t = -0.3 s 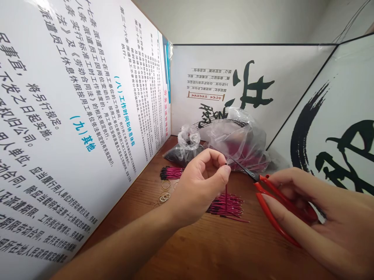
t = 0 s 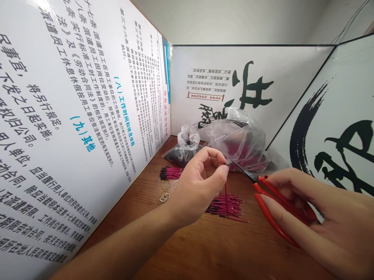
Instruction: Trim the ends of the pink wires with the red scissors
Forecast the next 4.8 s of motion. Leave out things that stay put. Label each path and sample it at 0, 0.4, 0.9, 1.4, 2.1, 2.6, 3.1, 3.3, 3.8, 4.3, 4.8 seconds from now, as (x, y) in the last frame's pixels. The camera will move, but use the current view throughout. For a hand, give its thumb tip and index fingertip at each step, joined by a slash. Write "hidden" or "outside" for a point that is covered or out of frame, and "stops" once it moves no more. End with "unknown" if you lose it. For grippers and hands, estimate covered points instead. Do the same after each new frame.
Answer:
red-handled scissors: (266, 191) (266, 192) (266, 191) (266, 191) (266, 191) (259, 178) (248, 175) (252, 173) stops
pink wire with black tip: (226, 187) (227, 190) (230, 192) (229, 192) (216, 168) (238, 178) (239, 175) (242, 184) (242, 194) (241, 195) (244, 199)
left hand: (228, 167)/(224, 168) (228, 166)/(227, 164) (229, 168)/(223, 166) (230, 168)/(226, 166) (226, 170)/(225, 169) (237, 171)/(231, 172) (239, 172)/(232, 174) (241, 173)/(234, 170) (241, 174)/(234, 175) (239, 175)/(231, 176) (241, 176)/(236, 171)
right hand: (261, 198)/(268, 194) (262, 199)/(269, 195) (261, 198)/(269, 195) (260, 199)/(268, 196) (261, 191)/(272, 197) (252, 183)/(258, 181) (235, 183)/(241, 173) (234, 184)/(243, 173) (232, 188)/(241, 174) (231, 189)/(240, 176) (232, 188)/(239, 176)

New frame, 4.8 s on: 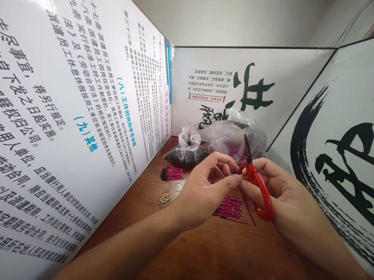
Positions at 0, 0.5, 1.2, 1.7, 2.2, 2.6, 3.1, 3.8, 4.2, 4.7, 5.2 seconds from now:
red-handled scissors: (254, 177) (254, 176) (268, 192) (269, 192) (268, 191) (268, 192) (270, 190) (277, 185) (284, 189) (246, 212) (241, 220)
pink wire with black tip: (246, 201) (243, 198) (218, 168) (218, 167) (218, 167) (218, 167) (215, 166) (173, 168) hidden hidden hidden
left hand: (243, 178)/(238, 173) (244, 176)/(236, 180) (230, 167)/(228, 171) (229, 167)/(228, 171) (228, 167)/(229, 171) (227, 167)/(228, 171) (227, 166)/(227, 171) (175, 160)/(175, 161) (178, 167)/(178, 167) (220, 222)/(221, 222) (224, 223)/(226, 222)
right hand: (234, 189)/(241, 177) (232, 186)/(239, 177) (261, 197)/(264, 191) (266, 200)/(264, 191) (260, 196)/(259, 190) (257, 195)/(259, 193) (268, 190)/(271, 189) (270, 191)/(275, 186) (283, 198)/(286, 196) (240, 211)/(241, 212) (237, 221)/(238, 216)

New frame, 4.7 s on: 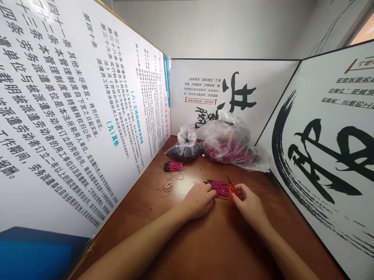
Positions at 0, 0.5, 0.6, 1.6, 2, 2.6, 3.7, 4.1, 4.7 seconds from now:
red-handled scissors: (232, 191) (229, 197) (229, 196) (225, 201) (221, 201) (217, 205) (216, 208) stops
pink wire with black tip: hidden hidden hidden hidden (211, 192) (192, 189) (193, 192) stops
left hand: (212, 198)/(213, 199) (216, 200)/(217, 200) (215, 200)/(217, 199) (181, 164)/(182, 168) (202, 185)/(204, 185) (196, 188)/(197, 191) (197, 193)/(199, 193) stops
right hand: (227, 190)/(229, 191) (225, 197)/(227, 195) (224, 198)/(226, 196) (222, 199)/(224, 199) (216, 198)/(216, 200) (216, 210)/(216, 206) (217, 216)/(218, 207) stops

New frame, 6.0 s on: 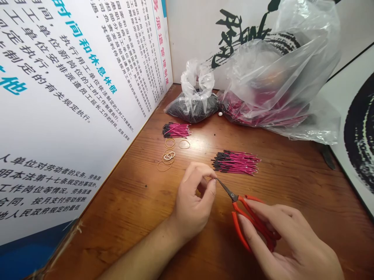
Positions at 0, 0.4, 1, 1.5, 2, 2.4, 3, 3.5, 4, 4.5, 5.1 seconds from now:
right hand: (243, 220)/(241, 206) (245, 222)/(246, 205) (245, 222)/(244, 206) (244, 221)/(242, 205) (249, 222)/(246, 207) (248, 221)/(247, 207) (251, 219)/(252, 207) (249, 221)/(248, 209) stops

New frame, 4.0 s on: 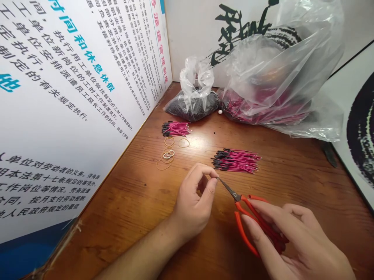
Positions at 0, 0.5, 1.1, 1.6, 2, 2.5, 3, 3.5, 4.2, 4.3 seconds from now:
pink wire with black tip: (208, 177) (208, 178) (208, 178) (208, 178) (208, 177) (208, 178) (209, 180) (209, 183) (209, 187) (209, 188)

